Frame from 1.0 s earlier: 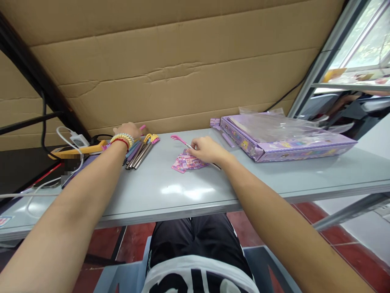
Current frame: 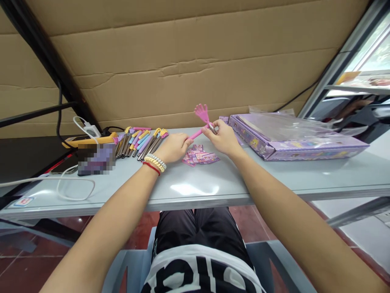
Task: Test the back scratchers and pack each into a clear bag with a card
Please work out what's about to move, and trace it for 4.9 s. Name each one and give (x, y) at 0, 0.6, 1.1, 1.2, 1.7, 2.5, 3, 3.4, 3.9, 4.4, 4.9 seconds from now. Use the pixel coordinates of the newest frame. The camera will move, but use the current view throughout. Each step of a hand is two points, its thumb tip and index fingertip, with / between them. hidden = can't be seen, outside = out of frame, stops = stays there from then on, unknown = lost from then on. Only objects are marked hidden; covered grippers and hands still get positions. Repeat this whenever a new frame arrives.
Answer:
pink claw back scratcher with telescopic metal shaft: (211, 128) (209, 132) (212, 131) (212, 131) (218, 128) (227, 121) (227, 124) (224, 123) (223, 124) (216, 123) (213, 128)
pink handle grip: (196, 135) (193, 142) (194, 140) (194, 140) (193, 142) (190, 146) (186, 141) (185, 140) (186, 141) (180, 138) (179, 141)
left hand: (193, 139)/(187, 147) (193, 145)/(192, 145) (194, 144)/(194, 142) (194, 144)/(194, 142) (193, 144)/(193, 146) (193, 146)/(190, 151) (194, 139)/(194, 141) (193, 138)/(192, 140) (192, 140)/(192, 140) (186, 137)/(186, 140) (185, 140)/(184, 143)
right hand: (203, 129)/(210, 134) (202, 134)/(207, 141) (200, 134)/(207, 140) (201, 135)/(208, 140) (210, 120)/(211, 137) (216, 112)/(217, 127) (215, 113)/(217, 125) (214, 114)/(217, 128) (213, 114)/(216, 130) (222, 107)/(220, 124) (239, 102)/(234, 117)

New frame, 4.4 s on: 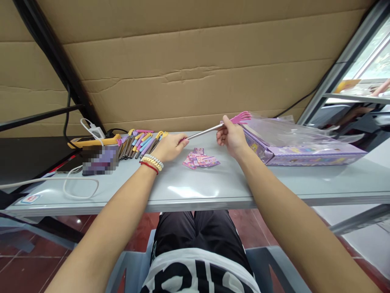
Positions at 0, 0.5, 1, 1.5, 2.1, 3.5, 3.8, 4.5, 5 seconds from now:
pink claw back scratcher with telescopic metal shaft: (216, 128) (214, 132) (214, 134) (214, 133) (213, 130) (213, 141) (212, 141) (215, 140) (230, 137)
pink handle grip: (181, 141) (180, 144) (182, 144) (183, 145) (177, 139) (179, 144) (184, 145) (190, 145) (210, 157)
left hand: (188, 140)/(188, 143) (186, 144)/(186, 146) (187, 145)/(185, 151) (188, 145)/(186, 152) (183, 139)/(174, 145) (187, 146)/(179, 151) (191, 147)/(183, 152) (197, 145)/(187, 154) (217, 160)/(206, 168)
right hand: (222, 112)/(221, 129) (239, 108)/(234, 122) (236, 116)/(237, 125) (231, 117)/(234, 127) (229, 124)/(232, 123) (225, 135)/(226, 140) (222, 136)/(224, 140) (221, 133)/(222, 137) (246, 96)/(241, 113)

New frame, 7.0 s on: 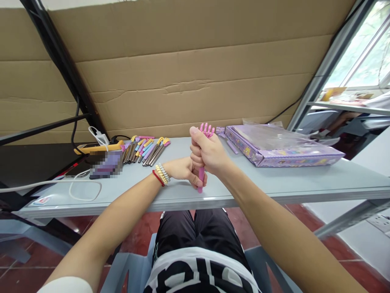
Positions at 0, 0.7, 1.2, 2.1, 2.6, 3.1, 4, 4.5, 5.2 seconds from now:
pink claw back scratcher with telescopic metal shaft: (204, 155) (210, 142) (195, 145) (192, 146) (200, 130) (216, 130) (206, 128) (191, 141) (190, 144)
pink handle grip: (200, 178) (197, 163) (178, 149) (182, 150) (161, 137) (130, 133) (169, 138) (179, 145) (178, 147)
left hand: (205, 189)/(205, 186) (204, 169)/(202, 170) (186, 148)/(183, 151) (190, 149)/(190, 147) (170, 136)/(171, 138) (144, 133)/(148, 132) (174, 138)/(177, 138) (186, 144)/(187, 144) (187, 146)/(188, 146)
right hand: (187, 125)/(200, 142) (213, 113)/(210, 129) (202, 138)/(206, 141) (197, 142)/(199, 145) (230, 116)/(225, 128) (304, 127)/(285, 128) (242, 112)/(233, 124) (198, 136)/(200, 148) (196, 142)/(192, 144)

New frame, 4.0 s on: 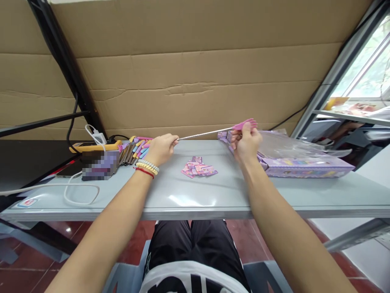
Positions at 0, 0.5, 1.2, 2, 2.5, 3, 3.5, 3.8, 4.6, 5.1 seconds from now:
pink claw back scratcher with telescopic metal shaft: (208, 133) (193, 146) (191, 148) (191, 147) (197, 130) (205, 131) (212, 137) (210, 138) (195, 148) (195, 148)
pink handle grip: (169, 142) (179, 149) (178, 151) (179, 151) (135, 133) (118, 131) (128, 139) (163, 146) (181, 153) (182, 153)
left hand: (175, 141)/(178, 142) (187, 148)/(188, 148) (188, 150)/(189, 151) (190, 150)/(189, 151) (152, 136)/(156, 134) (130, 135)/(136, 131) (145, 139)/(147, 136) (171, 144)/(174, 144) (191, 151)/(192, 151) (192, 150)/(191, 153)
right hand: (248, 117)/(238, 130) (200, 141)/(201, 153) (198, 147)/(193, 149) (202, 141)/(202, 154) (261, 125)/(251, 133) (303, 130)/(287, 134) (303, 137)/(292, 138) (267, 127)/(257, 131) (203, 141)/(203, 155) (202, 144)/(206, 156)

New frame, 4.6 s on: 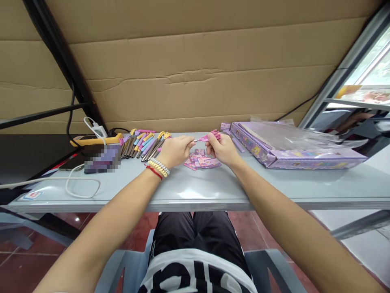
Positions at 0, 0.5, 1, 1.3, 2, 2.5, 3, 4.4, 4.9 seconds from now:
pink claw back scratcher with telescopic metal shaft: (197, 140) (197, 140) (198, 138) (197, 123) (214, 122) (213, 125) (201, 134) (203, 138) (201, 138)
pink handle grip: (183, 145) (183, 145) (184, 143) (147, 126) (120, 124) (137, 132) (179, 140) (182, 143) (183, 143)
left hand: (193, 143)/(194, 143) (194, 142)/(193, 146) (193, 140)/(192, 143) (163, 126)/(165, 128) (135, 125)/(139, 125) (152, 130)/(154, 131) (190, 138)/(187, 142) (189, 143)/(174, 150) (190, 143)/(185, 149)
right hand: (206, 132)/(205, 147) (205, 135)/(209, 148) (208, 130)/(206, 142) (250, 107)/(237, 123) (333, 116)/(305, 126) (305, 111)/(285, 122) (217, 121)/(214, 142) (211, 133)/(214, 149) (204, 138)/(210, 146)

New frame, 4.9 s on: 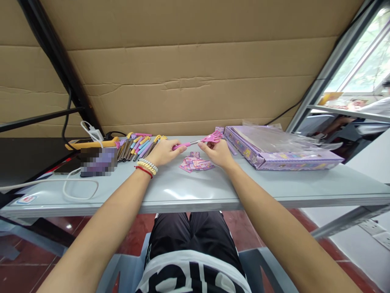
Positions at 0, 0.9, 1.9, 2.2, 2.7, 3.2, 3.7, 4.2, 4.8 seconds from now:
pink claw back scratcher with telescopic metal shaft: (196, 142) (205, 136) (208, 139) (208, 140) (208, 141) (199, 136) (202, 138) (202, 140) (194, 131)
pink handle grip: (179, 146) (191, 145) (193, 148) (193, 147) (193, 148) (187, 144) (189, 146) (189, 147) (188, 141)
clear plastic bag: hidden hidden hidden hidden hidden hidden (274, 137) (270, 137) (203, 146)
left hand: (186, 147)/(181, 152) (197, 144)/(192, 152) (198, 146)/(192, 156) (198, 146)/(191, 156) (198, 150)/(192, 156) (192, 142)/(188, 147) (193, 145)/(189, 150) (194, 145)/(189, 151) (196, 140)/(187, 149)

